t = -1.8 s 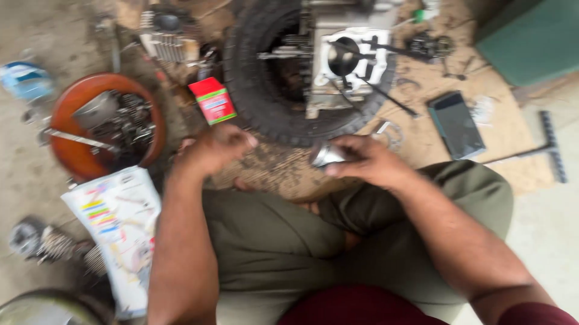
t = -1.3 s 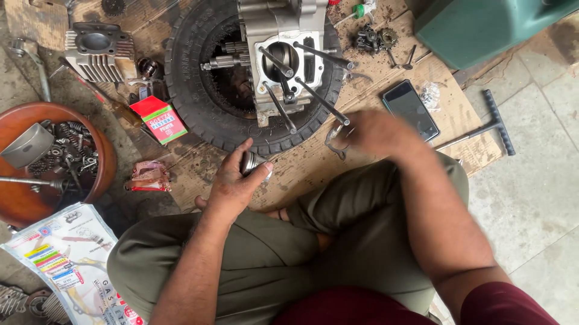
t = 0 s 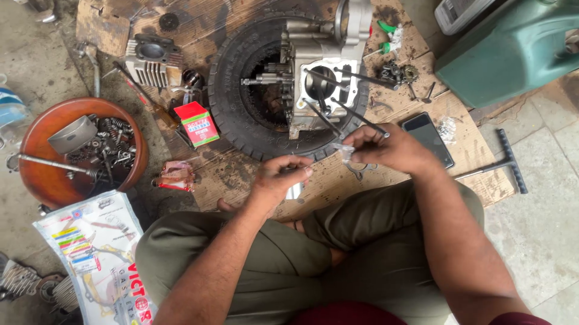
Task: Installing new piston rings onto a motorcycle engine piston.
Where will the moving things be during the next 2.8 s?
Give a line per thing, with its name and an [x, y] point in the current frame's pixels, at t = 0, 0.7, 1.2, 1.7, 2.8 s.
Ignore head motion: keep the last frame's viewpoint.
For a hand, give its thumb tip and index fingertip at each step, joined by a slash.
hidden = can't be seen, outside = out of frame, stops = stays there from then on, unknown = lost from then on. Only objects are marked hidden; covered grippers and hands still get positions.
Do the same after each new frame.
small clear plastic packet: [344, 151] [304, 157] [314, 164] [303, 147] [304, 144]
left hand: [308, 171]/[310, 166] [312, 172]/[309, 166] [313, 177]/[308, 172] [304, 165]/[300, 165] [302, 164]/[299, 163]
right hand: [355, 164]/[347, 149] [321, 174]/[315, 141] [326, 161]/[323, 160] [328, 159]/[323, 153] [448, 154]/[438, 133]

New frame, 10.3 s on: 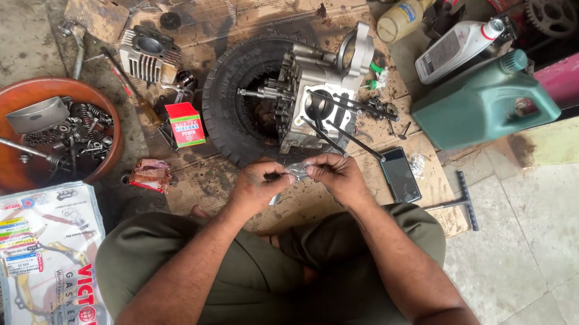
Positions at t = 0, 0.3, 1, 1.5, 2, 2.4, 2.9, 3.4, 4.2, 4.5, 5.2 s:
silver engine piston: [272, 196] [279, 190] [274, 189] [281, 186] [278, 173] [280, 176] [281, 188] [276, 187] stops
small clear plastic packet: [298, 171] [301, 165] [286, 161] [298, 160] [297, 170] [301, 171] [300, 166] [301, 166] [294, 167] stops
left hand: [292, 179]/[287, 176] [296, 174]/[291, 171] [286, 167]/[286, 170] [292, 165]/[294, 162] [297, 169]/[294, 167] [299, 173]/[296, 171] [297, 169]/[295, 166] [291, 169]/[291, 168] stops
right hand: [309, 170]/[306, 162] [303, 170]/[300, 161] [342, 154]/[344, 151] [309, 171]/[303, 160] [303, 169]/[303, 168] [309, 161]/[306, 163] [305, 165]/[303, 165] [309, 164]/[305, 164] [314, 175]/[302, 169] [302, 171]/[298, 167] [301, 171]/[300, 167]

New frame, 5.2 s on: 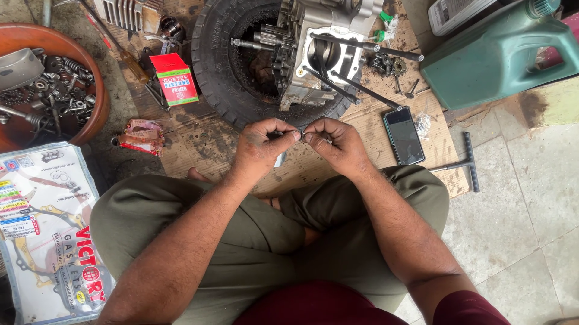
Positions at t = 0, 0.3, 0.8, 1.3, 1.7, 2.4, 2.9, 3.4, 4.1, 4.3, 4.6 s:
silver engine piston: [279, 157] [279, 157] [276, 161] [280, 162] [283, 163] [300, 141] [303, 146] [307, 151] [307, 147] [306, 146] [294, 130]
small wire circlip: hidden hidden [302, 140] hidden hidden [326, 139] [331, 138] hidden hidden hidden [321, 133]
left hand: [298, 135]/[297, 134] [297, 136]/[295, 137] [295, 139]/[292, 143] [275, 166]/[274, 164] [300, 150]/[295, 150] [311, 159]/[294, 107] [309, 156]/[302, 111] [306, 164]/[316, 121] [313, 170]/[310, 124] [313, 167]/[309, 124] [301, 154]/[293, 108]
right hand: [309, 139]/[307, 135] [307, 140]/[309, 135] [307, 138]/[312, 132] [320, 134]/[321, 128] [340, 134]/[333, 136] [335, 140]/[334, 138] [339, 133]/[334, 134] [327, 143]/[316, 137] [326, 144]/[317, 143] [321, 143]/[312, 139] [329, 131]/[324, 121]

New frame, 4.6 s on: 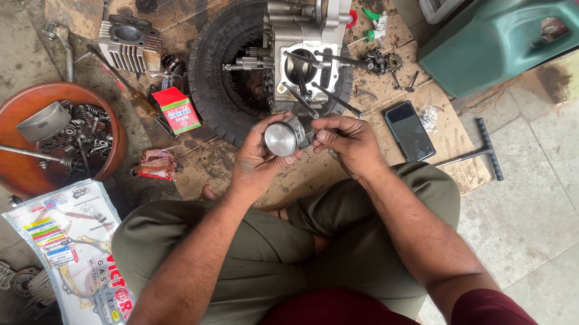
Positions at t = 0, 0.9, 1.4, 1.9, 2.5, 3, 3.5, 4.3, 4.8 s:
small wire circlip: [314, 136] [304, 149] [304, 146] [303, 142] [302, 146] [300, 145] [297, 142] [292, 138] [289, 140]
left hand: [296, 158]/[282, 117] [302, 160]/[287, 122] [293, 153]/[280, 115] [298, 152]/[277, 121] [304, 154]/[287, 124] [300, 151]/[289, 122] [297, 151]/[287, 121] [294, 149]/[282, 121] [289, 144]/[276, 116]
right hand: [321, 134]/[315, 125] [308, 151]/[308, 144] [311, 144]/[310, 140] [309, 142]/[308, 139] [305, 147]/[304, 144] [309, 143]/[306, 137] [303, 141]/[306, 134] [296, 138]/[297, 133] [293, 141]/[292, 132]

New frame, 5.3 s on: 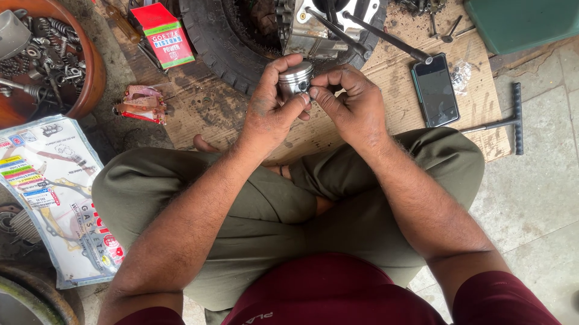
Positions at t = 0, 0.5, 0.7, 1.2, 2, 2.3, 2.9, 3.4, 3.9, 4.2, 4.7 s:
silver engine piston: [296, 81] [298, 82] [297, 85] [299, 89] [304, 97] [306, 101] [301, 98] [301, 102] [309, 103] [305, 104] [304, 105]
left hand: [306, 97]/[298, 57] [302, 97]/[302, 62] [299, 98]/[302, 63] [297, 99]/[303, 70] [307, 104]/[309, 85] [301, 102]/[309, 83] [295, 101]/[304, 82] [295, 107]/[303, 86] [308, 113]/[310, 86] [311, 116]/[313, 90] [303, 111]/[306, 90]
right hand: [314, 92]/[317, 83] [313, 91]/[320, 84] [311, 93]/[320, 86] [316, 99]/[322, 90] [316, 107]/[320, 97] [337, 108]/[343, 100] outside outside [332, 117]/[334, 106] [326, 118]/[324, 108] [328, 132]/[325, 118]

